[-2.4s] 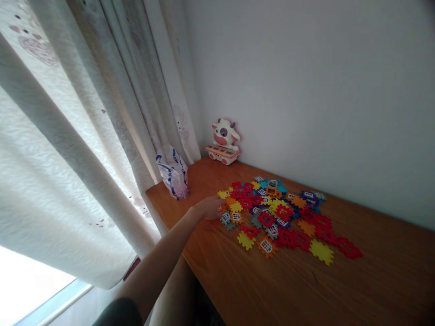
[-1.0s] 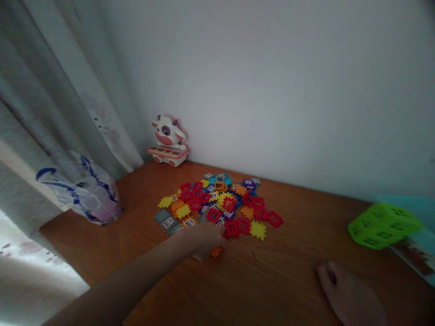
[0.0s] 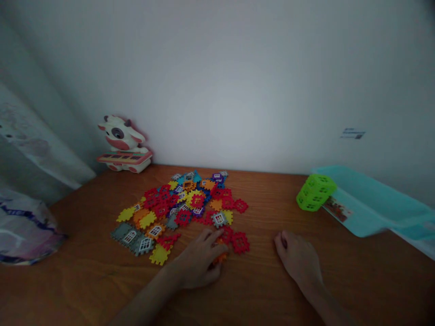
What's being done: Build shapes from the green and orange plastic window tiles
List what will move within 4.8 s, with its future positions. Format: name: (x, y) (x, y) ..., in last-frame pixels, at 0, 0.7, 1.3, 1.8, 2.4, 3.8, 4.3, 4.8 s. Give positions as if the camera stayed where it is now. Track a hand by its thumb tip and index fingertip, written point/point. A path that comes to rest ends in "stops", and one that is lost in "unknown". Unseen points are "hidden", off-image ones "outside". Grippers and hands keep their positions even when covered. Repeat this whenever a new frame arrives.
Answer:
orange window tile stack: (220, 255) (219, 264) (217, 260) (214, 254) (211, 249) (194, 236) (204, 241) (208, 252)
red tile pair: (235, 239) (235, 239) (235, 239) (239, 250) (231, 235) (255, 216) (212, 216) (212, 216)
left hand: (215, 265)/(230, 251) (223, 274)/(233, 253) (220, 269)/(229, 248) (216, 265)/(223, 244) (214, 259)/(220, 240) (198, 226)/(200, 219) (207, 247)/(207, 231) (218, 265)/(215, 241)
right hand: (280, 234)/(282, 247) (280, 234)/(282, 246) (279, 232)/(284, 247) (240, 264)/(243, 235) (222, 239)/(224, 227) (248, 220)/(254, 210) (223, 240)/(221, 239) (206, 264)/(209, 240)

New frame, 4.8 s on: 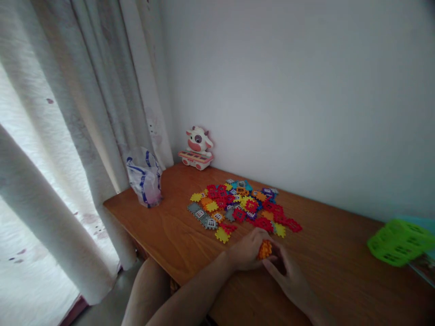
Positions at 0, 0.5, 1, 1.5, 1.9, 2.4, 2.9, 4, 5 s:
orange window tile stack: (265, 250) (270, 257) (270, 254) (265, 248) (270, 243) (272, 246) (265, 252) (269, 257) (266, 252)
orange window tile: (218, 216) (218, 216) (218, 216) (218, 216) (218, 216) (218, 216) hidden hidden (260, 247)
left hand: (276, 263)/(274, 242) (280, 274)/(282, 251) (280, 267)/(283, 246) (274, 269)/(269, 230) (266, 259)/(263, 236) (268, 265)/(263, 233) (227, 218)/(222, 211) (280, 272)/(277, 260) (264, 264)/(270, 240)
right hand: (265, 258)/(264, 242) (270, 256)/(269, 251) (270, 249)/(271, 246) (262, 251)/(270, 252) (268, 246)/(278, 242) (269, 249)/(278, 241) (259, 260)/(265, 247) (263, 262)/(267, 238) (266, 257)/(268, 244)

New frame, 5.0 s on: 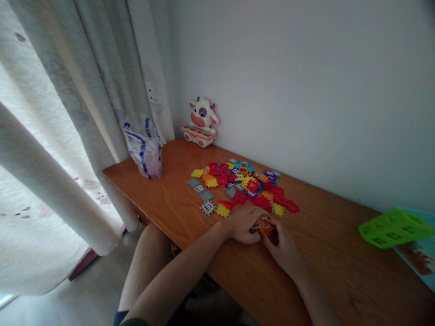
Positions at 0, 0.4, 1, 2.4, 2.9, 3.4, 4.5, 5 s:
orange window tile: (258, 223) (260, 221) (264, 218) (266, 228) stops
bunch of orange tiles: hidden hidden hidden (268, 196) hidden hidden (280, 167) (268, 169)
left hand: (261, 237)/(269, 217) (254, 228)/(262, 216) (262, 215)/(263, 210) (258, 212)/(261, 211) (255, 215)/(258, 213) (257, 219)/(261, 219) (257, 214)/(261, 213) (257, 213)/(262, 212)
right hand: (262, 232)/(265, 221) (261, 232)/(263, 222) (261, 230)/(269, 215) (277, 219)/(278, 214) (267, 191)/(270, 195) unknown

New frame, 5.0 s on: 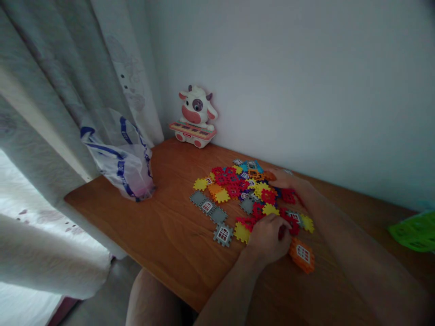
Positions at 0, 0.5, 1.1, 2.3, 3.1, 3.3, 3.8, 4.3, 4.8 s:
bunch of orange tiles: (284, 171) (271, 172) (253, 171) (320, 217) (323, 241) stops
left hand: (285, 233)/(291, 230) (285, 232)/(290, 230) (284, 233)/(289, 231) (282, 234)/(288, 231) (269, 197)/(267, 187) (266, 191)/(263, 184) (259, 195)/(258, 188) (248, 197)/(259, 192) (252, 197)/(259, 190)

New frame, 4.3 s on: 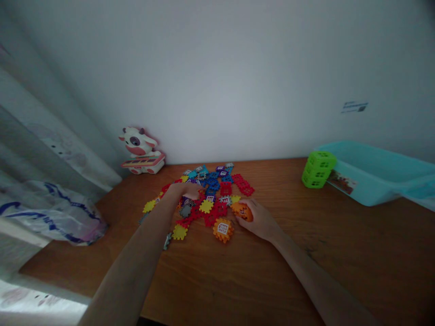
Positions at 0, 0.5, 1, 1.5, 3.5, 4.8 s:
plain orange tile: hidden hidden (191, 175) hidden (206, 234) (206, 234)
yellow tile: hidden hidden hidden (154, 208) hidden (167, 205)
left hand: (191, 200)/(205, 192) (196, 199)/(203, 190) (199, 177)/(197, 177) (207, 235)/(211, 232) (163, 218)/(166, 203) (179, 212)/(179, 196)

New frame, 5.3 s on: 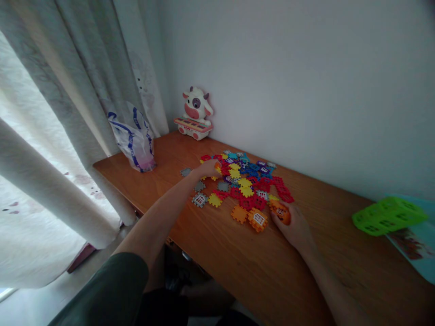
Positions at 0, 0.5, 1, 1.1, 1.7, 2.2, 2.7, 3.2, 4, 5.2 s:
bunch of orange tiles: (281, 212) (281, 211) (287, 214) (284, 214) (283, 222) (307, 238) stops
orange window tile: hidden (224, 163) (252, 175) (256, 180) (265, 197) (277, 215) (273, 213) hidden hidden (276, 223)
yellow tile: (218, 168) (216, 157) (238, 179) (241, 184) (249, 196) (257, 211) (277, 219) (295, 214) (287, 221) hidden
plain orange tile: hidden (212, 157) (230, 180) (234, 185) (241, 195) (249, 208) (252, 207) (244, 196) (257, 217) hidden
left hand: (220, 177)/(222, 169) (225, 164)/(222, 160) (247, 176)/(243, 173) (250, 183)/(246, 179) (258, 199)/(256, 193) (267, 219)/(264, 213) (264, 213)/(262, 214) (253, 195)/(250, 196) (262, 221)/(262, 215) (244, 191)/(243, 188)
right hand: (273, 212)/(279, 203) (273, 212)/(278, 203) (277, 214)/(281, 205) (277, 215)/(280, 206) (279, 220)/(282, 210) (259, 222)/(264, 206) (265, 222)/(270, 217) (292, 215)/(292, 220) (285, 211)/(282, 224) (307, 213)/(304, 214)

